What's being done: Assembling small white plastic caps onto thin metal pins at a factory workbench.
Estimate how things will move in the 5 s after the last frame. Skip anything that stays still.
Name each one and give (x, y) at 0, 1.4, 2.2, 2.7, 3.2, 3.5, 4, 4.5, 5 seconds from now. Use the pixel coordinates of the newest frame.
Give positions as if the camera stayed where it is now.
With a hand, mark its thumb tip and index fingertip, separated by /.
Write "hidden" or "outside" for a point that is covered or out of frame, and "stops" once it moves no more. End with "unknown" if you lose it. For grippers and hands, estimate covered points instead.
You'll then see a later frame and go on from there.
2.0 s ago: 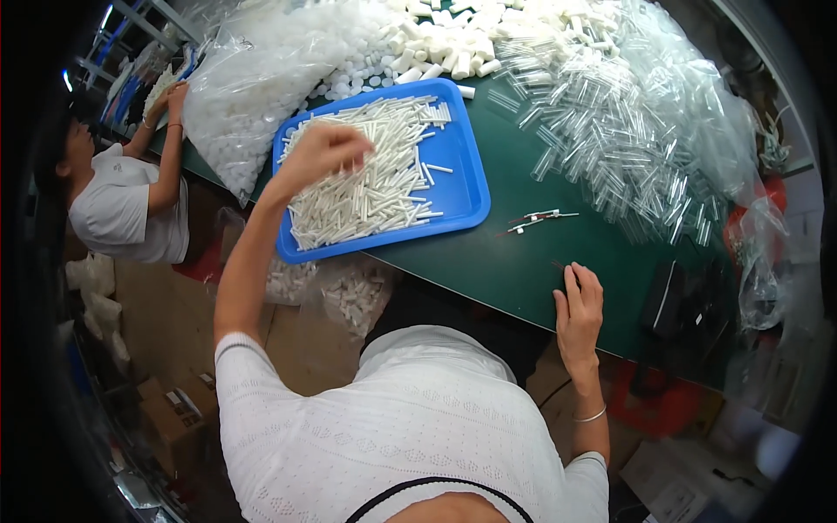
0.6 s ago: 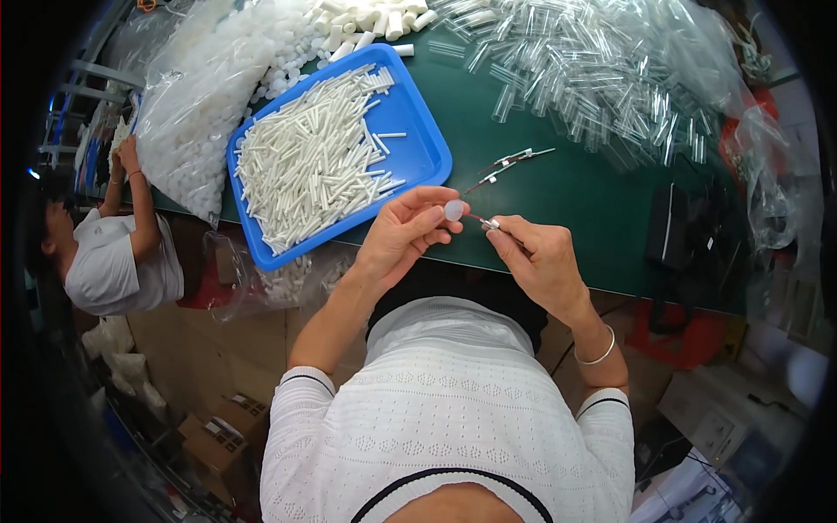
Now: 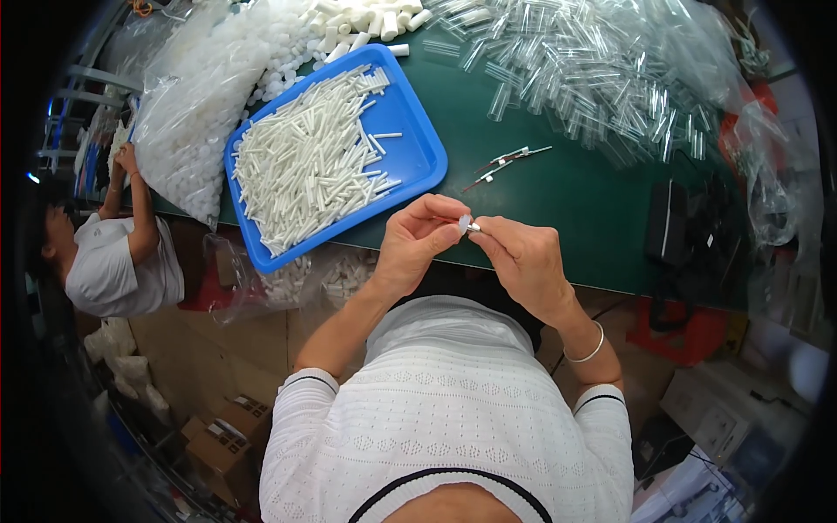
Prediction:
metal pin with red wire: (476, 228) (506, 197) (496, 207) (531, 189) hidden hidden hidden hidden hidden
small white plastic cap: (464, 224) (523, 194) (508, 200) (541, 183) (518, 194) (512, 203) (504, 202) hidden hidden
thin white sleeve: hidden (465, 204) (493, 200) (512, 185) (489, 192) (484, 204) hidden hidden hidden
white foam cylinder: (398, 50) (398, 50) (398, 50) (421, 18) (479, 199) (483, 203) (482, 194) (516, 182) (528, 185)
left hand: (458, 234)/(462, 215) (457, 213)/(466, 199) (477, 199)/(489, 181) (421, 52)/(417, 44) (462, 208)/(471, 181) (460, 211)/(473, 191) (467, 203)/(471, 181) (461, 104)/(471, 91) (476, 158)/(487, 146)
right hand: (475, 235)/(478, 230) (530, 203)/(519, 172) (503, 205)/(499, 190) (546, 191)/(540, 167) (532, 194)/(515, 181) (513, 208)/(505, 194) (496, 212)/(503, 194) (522, 199)/(529, 185) (533, 200)/(531, 177)

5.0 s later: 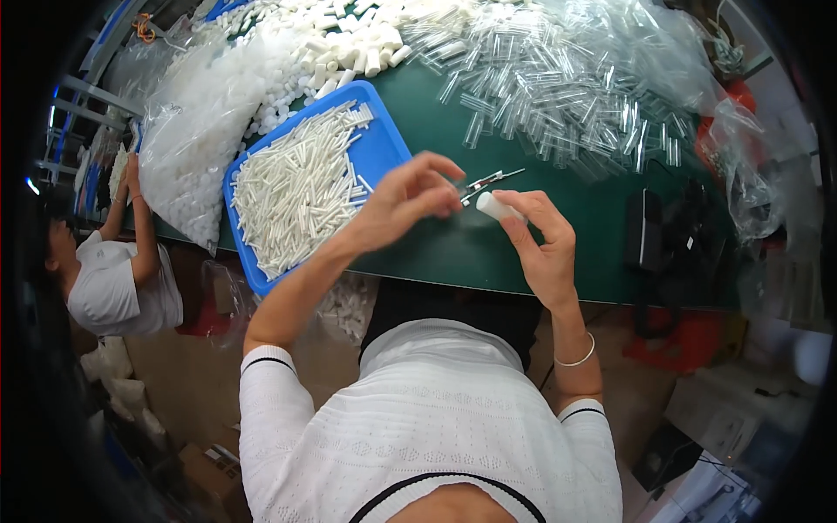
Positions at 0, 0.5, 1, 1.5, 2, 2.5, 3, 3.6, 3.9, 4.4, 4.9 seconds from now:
white foam cylinder: (493, 205) (450, 256) (451, 272) (445, 275) (442, 288) hidden hidden hidden hidden hidden hidden
clear plastic tube: (447, 191) (439, 253) (452, 270) (446, 274) (446, 286) hidden hidden hidden hidden hidden hidden
metal pin with red wire: (471, 196) (471, 196) (471, 196) (471, 196) (471, 196) (460, 203) (513, 207) (481, 235) (454, 228) (449, 250) (442, 250)
small white plastic cap: hidden hidden hidden hidden hidden hidden hidden hidden (410, 197) (426, 227) (435, 245)
left hand: (448, 186)/(458, 173) (442, 262)/(451, 241) (446, 266)/(442, 273) (454, 283)/(450, 264) (445, 266)/(458, 292) (348, 314)/(346, 306) (354, 196)/(357, 190) (285, 98)/(278, 97) (395, 188)/(406, 176) (412, 229)/(431, 211) (429, 251)/(440, 232)
right hand: (502, 220)/(498, 198) (467, 262)/(461, 236) (466, 273)/(465, 267) (464, 275)/(460, 261) (458, 272)/(452, 263) (481, 207)/(475, 198) (521, 207)/(515, 201) (488, 238)/(479, 247) (462, 233)/(451, 240) (459, 254)/(466, 262) (443, 258)/(446, 255)

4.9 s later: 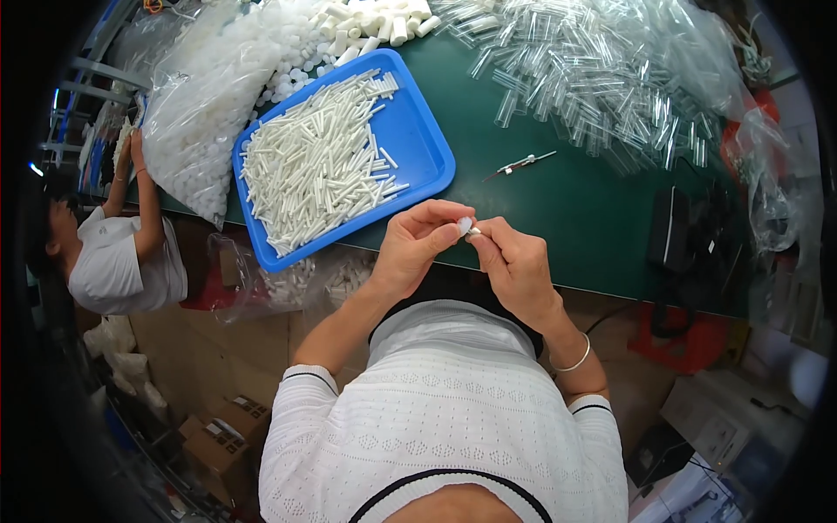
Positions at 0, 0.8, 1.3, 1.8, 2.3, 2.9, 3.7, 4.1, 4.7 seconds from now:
metal pin with red wire: (475, 233) (493, 200) (505, 178) (475, 200) (502, 186) (504, 193) hidden hidden hidden
small white plastic cap: (464, 226) (487, 230) (522, 176) (486, 196) (513, 182) (519, 189) (523, 176) (515, 200) (512, 212)
thin white sleeve: hidden hidden (457, 182) (469, 195) (486, 178) (494, 186) (497, 170) (494, 193) (489, 206)
white foam cylinder: hidden hidden hidden hidden hidden (347, 50) (460, 150) (474, 200) (479, 213)
left hand: (458, 232)/(469, 212) (383, 105)/(384, 102) (447, 188)/(453, 176) (449, 198)/(454, 190) (358, 54)/(354, 54) (355, 61)/(358, 55) (454, 159)/(456, 142) (464, 207)/(475, 188) (471, 224)/(473, 213)
right hand: (472, 240)/(474, 237) (486, 239)/(470, 229) (527, 184)/(515, 162) (484, 202)/(483, 194) (504, 196)/(506, 172) (525, 187)/(513, 177) (527, 177)/(514, 165) (530, 194)/(511, 183) (525, 205)/(504, 200)

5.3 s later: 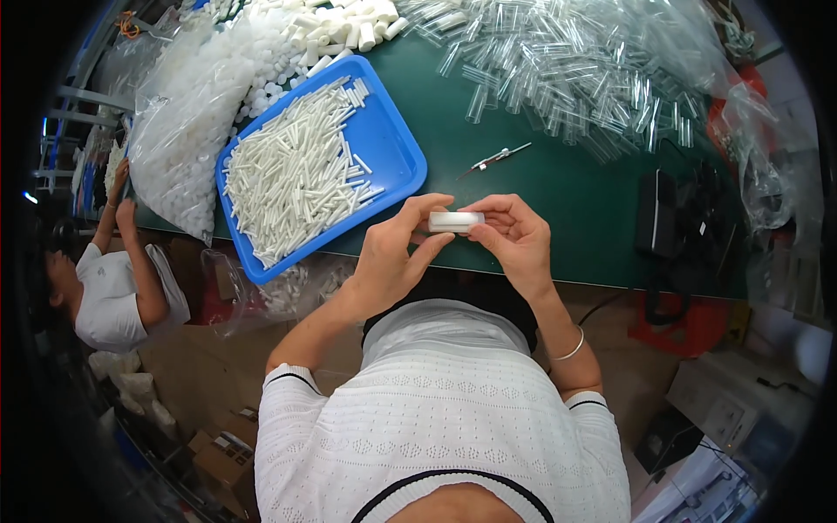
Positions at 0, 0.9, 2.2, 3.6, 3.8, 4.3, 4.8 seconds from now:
small white plastic cap: (480, 221) hidden (463, 247) (454, 224) (461, 231) hidden hidden
white foam cylinder: (452, 221) (486, 215) (457, 247) (451, 249) (456, 258) (357, 306) hidden
clear plastic tube: hidden hidden (454, 247) (451, 249) (456, 258) (357, 306) hidden
metal pin with red wire: (494, 158) (494, 158) (494, 158) (494, 158) (494, 158) (494, 158) (536, 154)
left hand: (443, 231)/(446, 201) (459, 61)/(442, 55) (455, 242)/(452, 247) (436, 221)/(462, 262) (441, 226)/(472, 264) (360, 293)/(366, 286) (282, 139)/(284, 139)
right hand: (471, 227)/(473, 207) (489, 223)/(488, 205) (468, 251)/(469, 249) (452, 276)/(461, 220) (458, 272)/(466, 231) (487, 209)/(475, 177) (542, 159)/(541, 150)

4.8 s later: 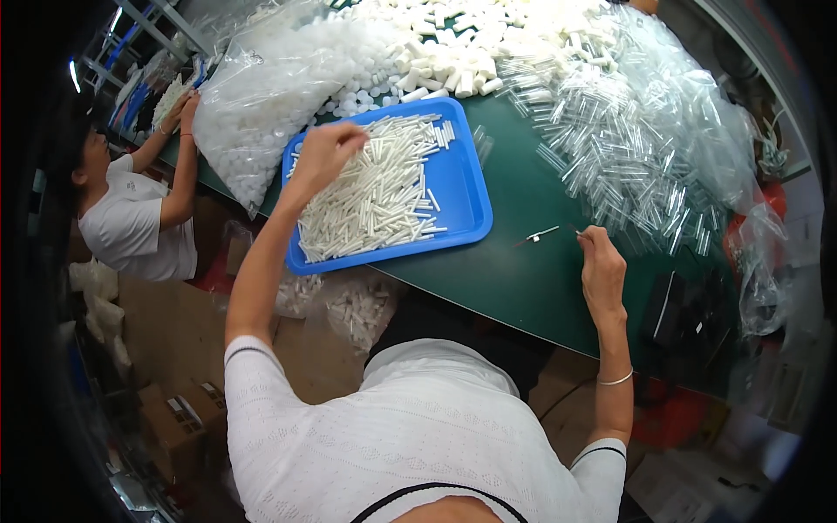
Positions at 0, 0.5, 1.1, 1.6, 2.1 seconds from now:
metal pin with red wire: (581, 235) (560, 260) (527, 268) (495, 274) (498, 279)
left hand: (366, 147)/(365, 147) (384, 95)/(379, 95) (398, 99)/(402, 98) (466, 248)/(482, 241) (462, 251)/(481, 240)
right hand: (584, 241)/(586, 233) (557, 262)/(552, 260) (526, 276)/(517, 278) (495, 280)/(496, 287) (502, 286)/(510, 296)

